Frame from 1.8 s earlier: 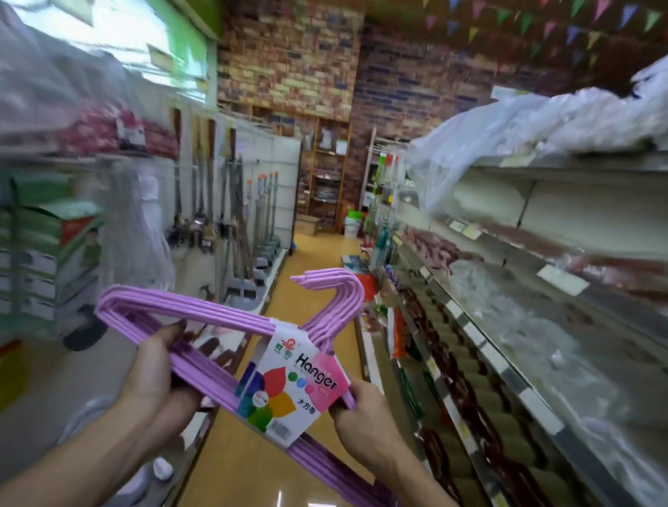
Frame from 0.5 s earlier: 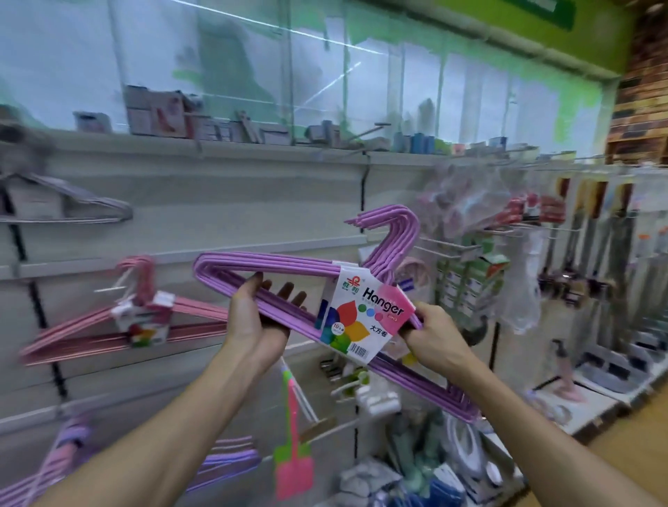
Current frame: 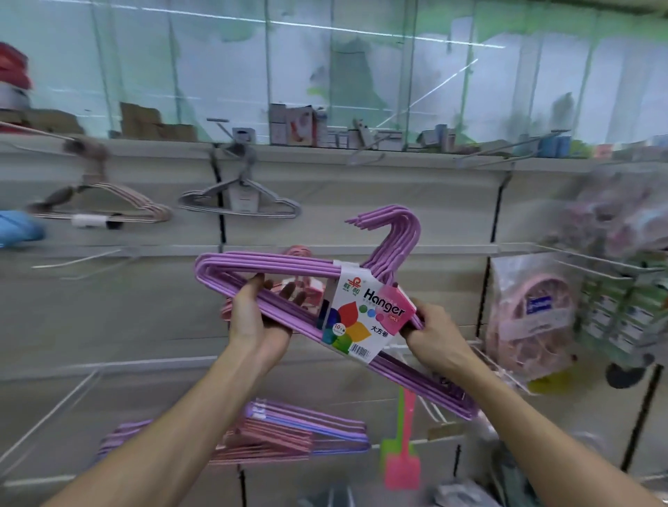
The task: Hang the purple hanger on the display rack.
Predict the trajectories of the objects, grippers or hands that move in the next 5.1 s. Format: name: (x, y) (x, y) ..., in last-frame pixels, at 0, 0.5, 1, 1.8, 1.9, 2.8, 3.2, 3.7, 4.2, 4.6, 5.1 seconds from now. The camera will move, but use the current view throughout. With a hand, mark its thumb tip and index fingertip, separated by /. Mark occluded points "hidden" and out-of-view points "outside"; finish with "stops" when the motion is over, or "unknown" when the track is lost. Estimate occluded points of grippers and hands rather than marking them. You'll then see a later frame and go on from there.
bundle of purple hangers: (361, 314) (168, 343) (98, 335) (96, 314) (95, 311) (106, 303) (112, 305) (110, 301) (65, 294) (81, 300) hidden
left hand: (272, 274)/(281, 280) (65, 314)/(72, 314) outside (17, 331)/(15, 325) (20, 329)/(16, 322) (56, 317)/(54, 309) (60, 315)/(73, 313) (64, 321)/(64, 319) (65, 333)/(57, 336) (145, 316)/(137, 318) (308, 401)/(310, 412)
right hand: (402, 324)/(398, 329) (226, 345)/(209, 331) (158, 333)/(147, 332) (147, 308)/(130, 295) (146, 306)/(129, 293) (145, 302)/(141, 286) (150, 305)/(150, 284) (151, 309)/(158, 281) (147, 301)/(165, 284) (195, 301)/(207, 289) (379, 375)/(388, 363)

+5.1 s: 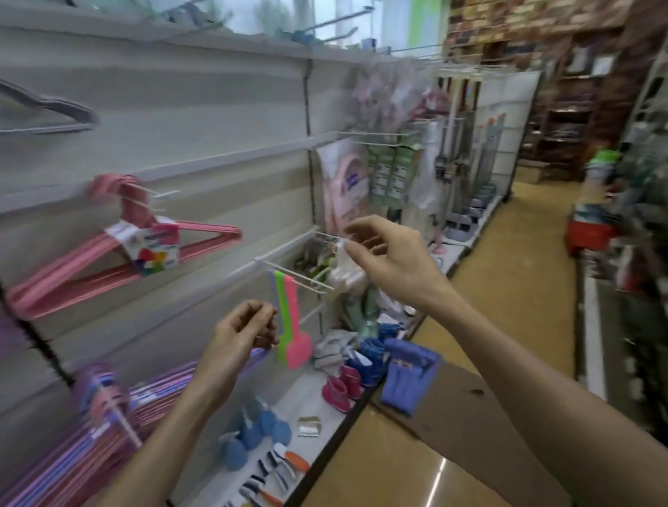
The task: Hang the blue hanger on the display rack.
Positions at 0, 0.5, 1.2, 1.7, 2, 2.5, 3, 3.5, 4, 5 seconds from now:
thick bundle of blue hangers: (416, 376) (416, 376) (416, 376) (416, 376) (416, 376) (416, 376) (411, 376) (431, 381) (441, 385) (442, 385)
left hand: (270, 313)/(276, 320) (407, 289)/(410, 296) (431, 262)/(434, 265) (413, 309)/(414, 312) (411, 343)/(412, 343) (406, 356)/(407, 349) (406, 351)/(410, 343) (427, 358)/(417, 348) (446, 363)/(437, 349) (441, 360)/(436, 352)
right hand: (347, 244)/(345, 233) (503, 251)/(499, 245) (491, 257)/(489, 255) (466, 324)/(465, 323) (445, 370)/(446, 369) (418, 390)/(421, 388) (406, 378)/(406, 378) (429, 387)/(427, 388) (437, 391)/(438, 389) (433, 399)/(452, 385)

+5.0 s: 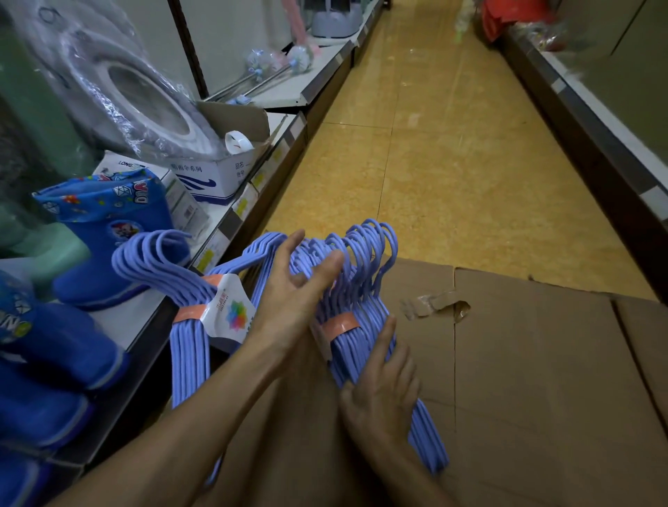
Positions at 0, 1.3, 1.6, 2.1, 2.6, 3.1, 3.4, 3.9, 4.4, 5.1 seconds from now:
thick bundle of blue hangers: (360, 340) (437, 202) hidden hidden hidden hidden hidden hidden hidden hidden
left hand: (338, 256)/(314, 231) (272, 141)/(277, 155) unknown
right hand: (338, 400)/(391, 325) (570, 250)/(564, 104) unknown

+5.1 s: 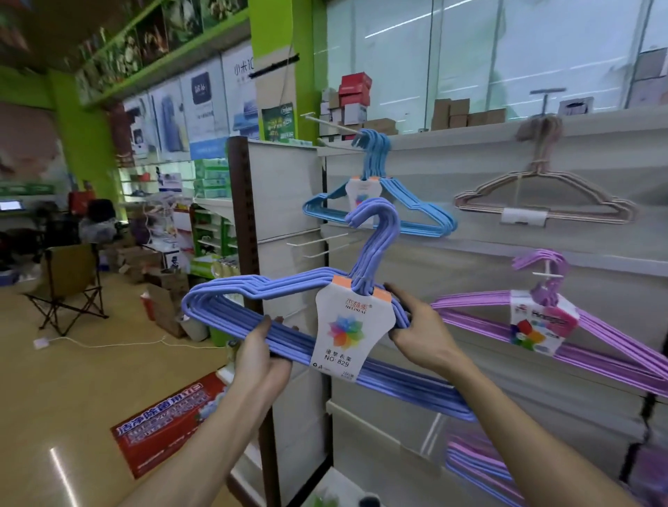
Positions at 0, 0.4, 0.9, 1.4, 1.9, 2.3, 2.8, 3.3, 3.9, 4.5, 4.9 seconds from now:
thick bundle of blue hangers: (350, 330) (321, 313) (322, 299) (333, 298) (348, 287) (349, 284) (346, 285) (323, 278) (323, 278) hidden hidden
left hand: (274, 317)/(279, 321) (258, 307)/(263, 309) (283, 297)/(290, 298) (304, 300)/(310, 299) (321, 288)/(327, 286) (328, 284)/(331, 282) (325, 288)/(328, 289) (338, 301)/(338, 301) outside unknown
right hand: (392, 330)/(387, 285) (355, 306)/(349, 273) (349, 291)/(348, 263) (355, 294)/(359, 266) (358, 285)/(371, 260) (369, 288)/(376, 259) (366, 287)/(379, 265) (376, 283)/(383, 272) outside unknown

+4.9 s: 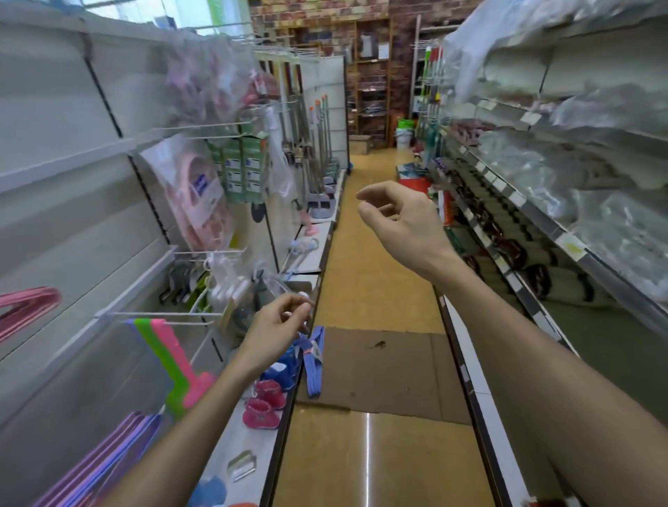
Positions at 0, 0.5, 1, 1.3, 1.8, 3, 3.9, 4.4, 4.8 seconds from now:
thin bundle of blue hangers: (314, 355) (314, 355) (314, 355) (314, 355) (312, 359) (330, 358) (338, 256) (326, 211) (332, 196)
left hand: (306, 306)/(313, 308) (331, 256)/(336, 257) (320, 278)/(322, 280) (312, 308)/(312, 309) (305, 330)/(305, 331) (314, 326)/(308, 323) (320, 223)/(307, 219) (295, 167)/(299, 170) (277, 148)/(283, 158)
right hand: (363, 203)/(358, 196) (366, 194)/(363, 191) (362, 247)/(359, 246) (350, 292)/(347, 291) (334, 348)/(333, 347) (321, 355)/(326, 354) (351, 255)/(355, 250) (352, 203)/(357, 200) (351, 181)/(347, 177)

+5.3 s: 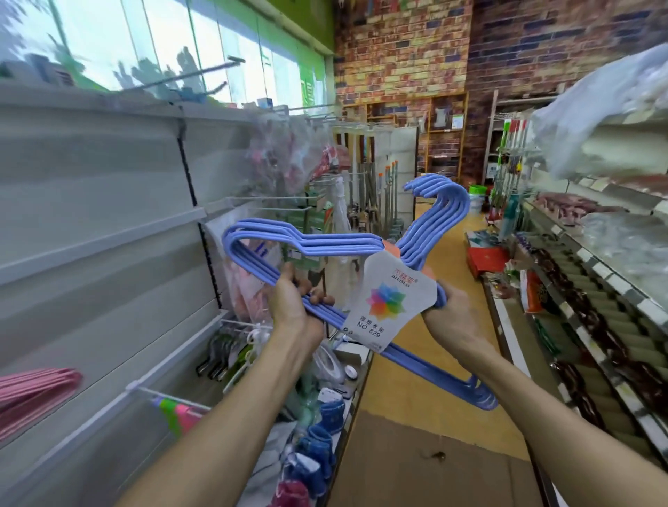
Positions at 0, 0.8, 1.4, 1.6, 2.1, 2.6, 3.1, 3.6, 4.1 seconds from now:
thin bundle of blue hangers: (388, 299) outside hidden hidden hidden hidden hidden hidden hidden
right hand: (421, 303)/(409, 292) outside/(232, 501) unknown

